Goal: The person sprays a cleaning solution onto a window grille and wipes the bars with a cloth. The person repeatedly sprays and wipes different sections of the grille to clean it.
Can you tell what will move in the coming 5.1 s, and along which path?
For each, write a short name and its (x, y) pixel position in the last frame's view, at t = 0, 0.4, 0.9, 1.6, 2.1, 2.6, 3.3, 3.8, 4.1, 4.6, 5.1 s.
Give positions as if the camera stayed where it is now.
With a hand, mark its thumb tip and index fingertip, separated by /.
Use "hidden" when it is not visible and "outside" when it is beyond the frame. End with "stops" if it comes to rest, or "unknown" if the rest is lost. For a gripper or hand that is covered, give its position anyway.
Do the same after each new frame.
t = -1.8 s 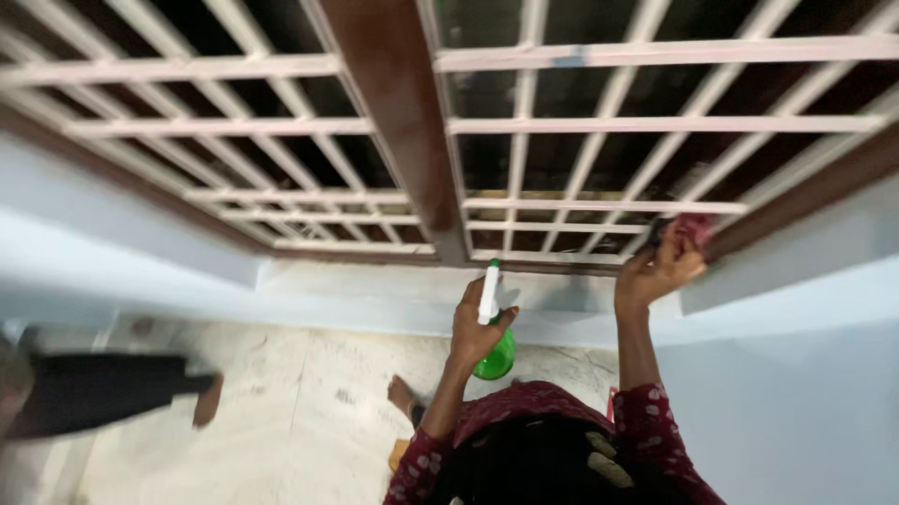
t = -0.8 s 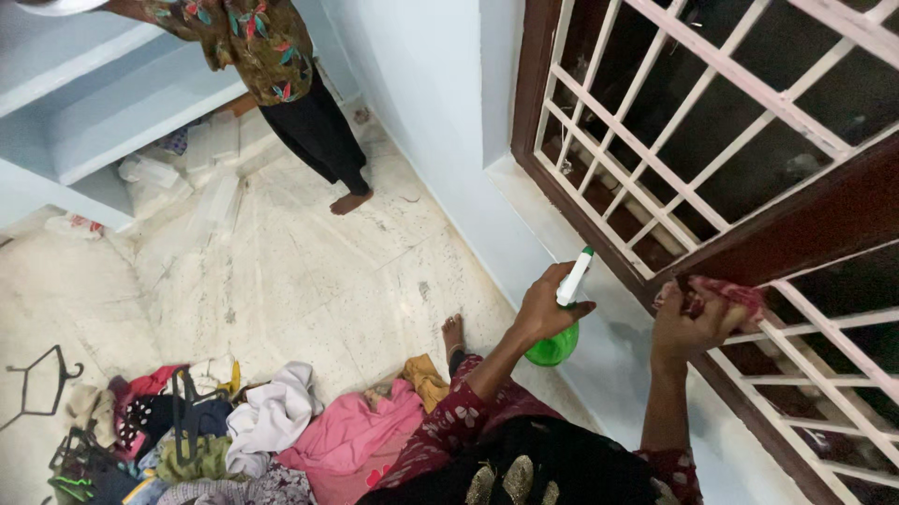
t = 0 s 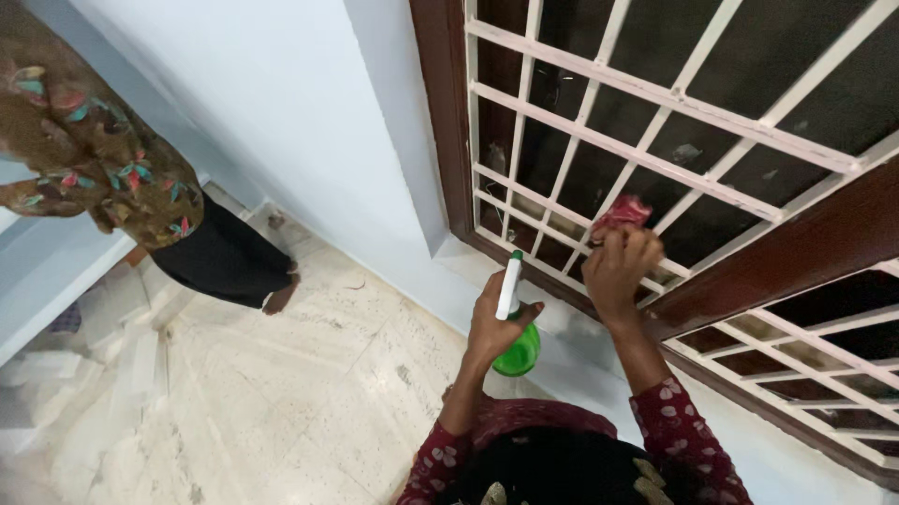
green spray bottle with white trigger: (514, 325) (480, 292) (527, 303) (506, 316) (505, 306) (524, 320) (495, 301) (485, 303) (522, 319) (553, 333) (512, 332)
red patterned cloth: (620, 219) (477, 141) (787, 217) (516, 66) (779, 193) (657, 205) (556, 214) (562, 248) (707, 309) (739, 333) (647, 322)
left hand: (543, 306)/(519, 271) (507, 274)/(488, 241) (559, 297)/(552, 260) (536, 310)/(532, 272) (535, 303)/(535, 265) (550, 325)/(561, 287) (524, 300)/(521, 262) (511, 299)/(507, 262) (552, 319)/(553, 281) (580, 338)/(587, 299) (538, 333)/(537, 293)
right hand: (605, 241)/(600, 237) (491, 164)/(478, 152) (830, 254)/(816, 241) (523, 95)/(518, 90) (793, 228)/(805, 211) unknown

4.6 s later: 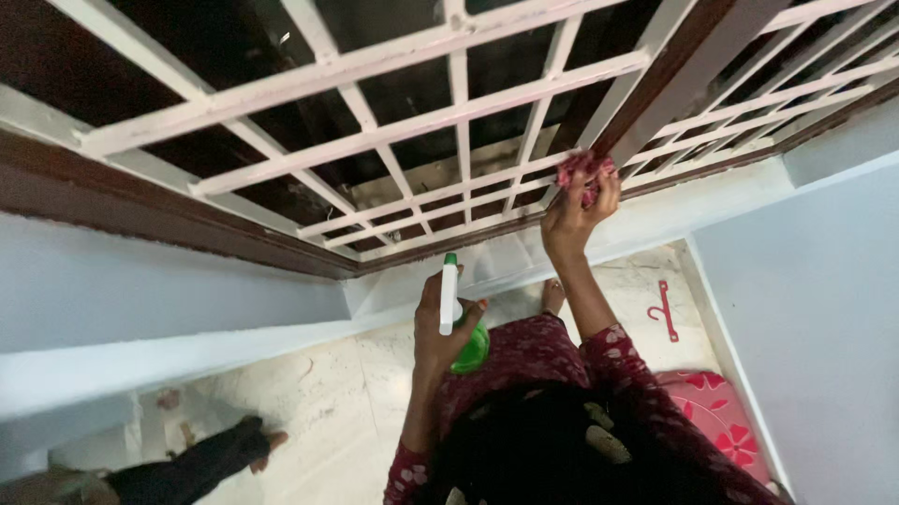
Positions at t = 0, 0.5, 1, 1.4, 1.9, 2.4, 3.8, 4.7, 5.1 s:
green spray bottle with white trigger: (461, 323) (430, 359) (383, 382) (409, 347) (469, 297) (466, 320) (442, 343) (376, 362) (435, 351)
red patterned cloth: (586, 177) (525, 215) (363, 265) (491, 234) (608, 26) (566, 199) (576, 177) (387, 231) (639, 152)
left hand: (483, 305)/(458, 268) (449, 338)/(417, 306) (398, 352)/(361, 331) (427, 324)/(399, 294) (490, 281)/(465, 247) (488, 303)/(461, 270) (462, 323)/(434, 292) (392, 335)/(358, 310) (454, 328)/(430, 294)
right hand: (574, 194)/(578, 167) (501, 234)/(509, 222) (363, 292)/(358, 276) (491, 244)/(491, 235) (599, 60)/(643, 18) (550, 215)/(552, 202) (568, 193)/(578, 168) (398, 241)/(393, 225) (633, 162)/(640, 149)

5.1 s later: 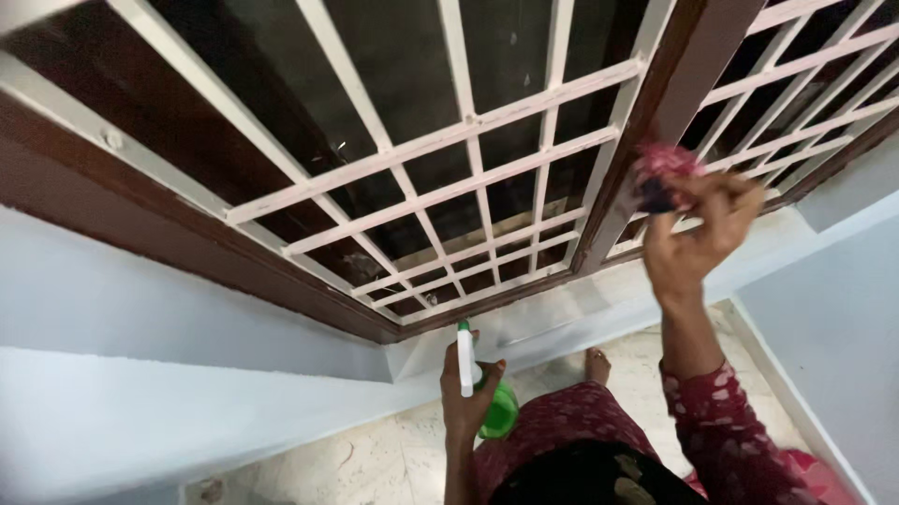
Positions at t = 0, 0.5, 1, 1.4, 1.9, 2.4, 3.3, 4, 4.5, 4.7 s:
green spray bottle with white trigger: (483, 386) (530, 358) (506, 363) (512, 349) (591, 344) (659, 346) (652, 354) (726, 320) (722, 342) (684, 357)
red patterned cloth: (664, 178) (639, 189) (658, 161) (648, 97) (585, 251) (757, 173) (600, 220) outside (751, 216) (667, 241)
left hand: (501, 361)/(474, 330) (551, 341)/(525, 308) (527, 347)/(505, 314) (535, 330)/(507, 299) (609, 321)/(573, 292) (681, 325)/(646, 292) (668, 332)/(626, 305) (750, 306)/(725, 265) (743, 323)/(705, 286) (703, 337)/(664, 304)
right hand: (660, 188)/(665, 175) (632, 204)/(621, 191) (651, 204)/(648, 179) (638, 160)/(642, 119) (592, 270)/(582, 251) (762, 167)/(767, 153) (609, 237)/(611, 225) outside (735, 223)/(747, 204) (661, 252)/(667, 232)

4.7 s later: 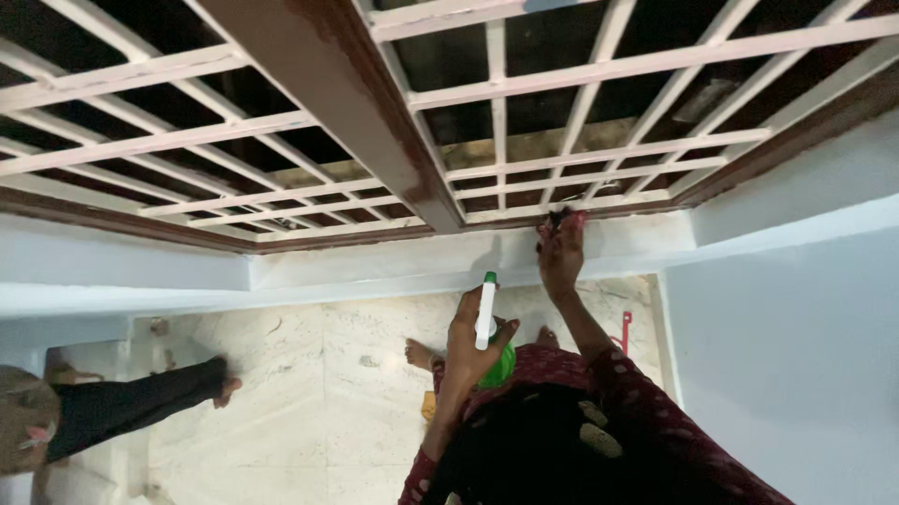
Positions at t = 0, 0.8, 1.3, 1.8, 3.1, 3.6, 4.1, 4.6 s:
green spray bottle with white trigger: (490, 338) (426, 335) (432, 344) (452, 311) (469, 311) (486, 269) (487, 239) (482, 234)
red patterned cloth: (560, 222) (362, 65) (457, 235) outside (420, 115) (695, 207) (676, 226) (672, 225)
left hand: (515, 324)/(493, 285) (446, 317)/(420, 286) (453, 323)/(426, 291) (480, 296)/(459, 256) (498, 288)/(473, 247) (522, 246)/(486, 210) (503, 194)/(488, 189) (497, 187)/(483, 184)
right hand: (551, 231)/(564, 213) (374, 100)/(395, 73) (458, 239)/(451, 232) (419, 59)/(392, 19) (428, 135)/(423, 133) (708, 211)/(701, 200) (698, 245)/(691, 224) (687, 247)/(680, 219)

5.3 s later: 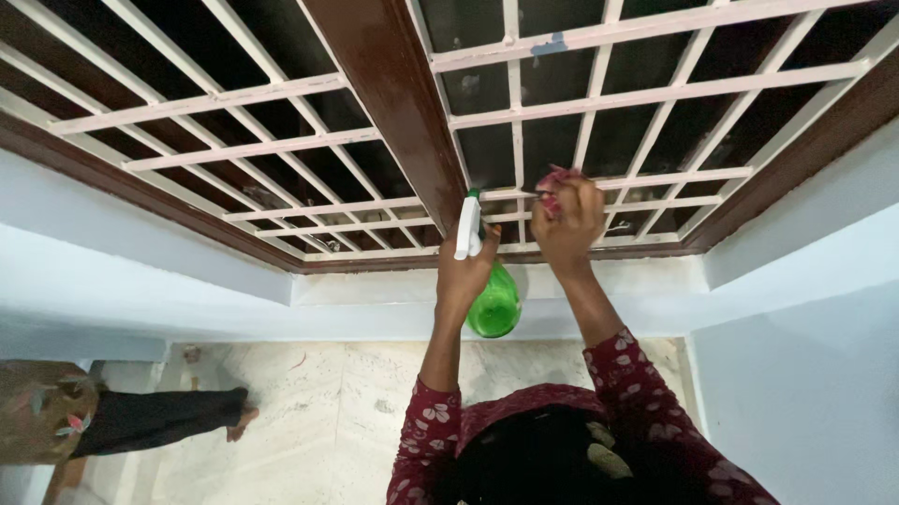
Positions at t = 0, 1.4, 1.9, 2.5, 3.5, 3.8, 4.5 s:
green spray bottle with white trigger: (483, 267) (476, 274) (473, 283) (496, 288) (536, 294) (515, 308) (497, 307)
red patterned cloth: (556, 188) (681, 185) (500, 199) (661, 196) (708, 194) (643, 175) (572, 214)
left hand: (497, 228)/(492, 224) (488, 241)/(478, 243) (489, 250)/(472, 237) (518, 259)/(498, 239) (567, 268)/(546, 246) (543, 278)/(520, 257) (521, 279)/(501, 260)
right hand: (549, 197)/(551, 186) (680, 196)/(680, 189) (499, 211)/(498, 206) (648, 210)/(643, 205) (699, 204)/(693, 202) (629, 178)/(626, 183) (570, 225)/(571, 223)

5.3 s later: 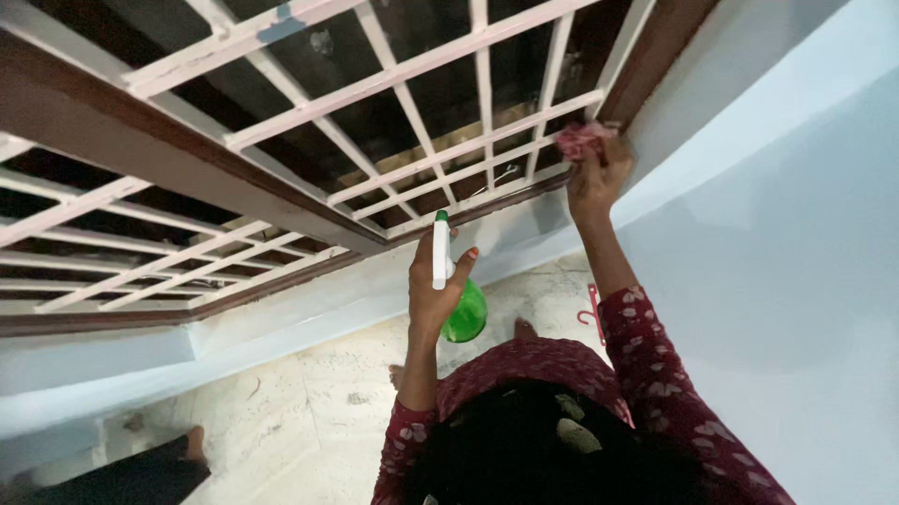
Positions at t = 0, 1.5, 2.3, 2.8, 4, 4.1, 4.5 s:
green spray bottle with white trigger: (452, 283) (377, 319) (381, 321) (416, 304) (371, 326) (381, 321) (449, 298)
red patterned cloth: (584, 142) (284, 113) (372, 214) (535, 135) (397, 171) (492, 136) (574, 133)
left hand: (474, 252)/(450, 231) (383, 284)/(356, 275) (385, 287)/(361, 277) (426, 267)/(402, 252) (378, 292)/(345, 277) (387, 284)/(354, 269) (464, 261)/(431, 245)
right hand: (586, 150)/(588, 141) (303, 155)/(290, 133) (388, 229)/(370, 215) (537, 145)/(544, 134) (413, 185)/(404, 179) (496, 135)/(502, 138) (559, 135)/(561, 132)

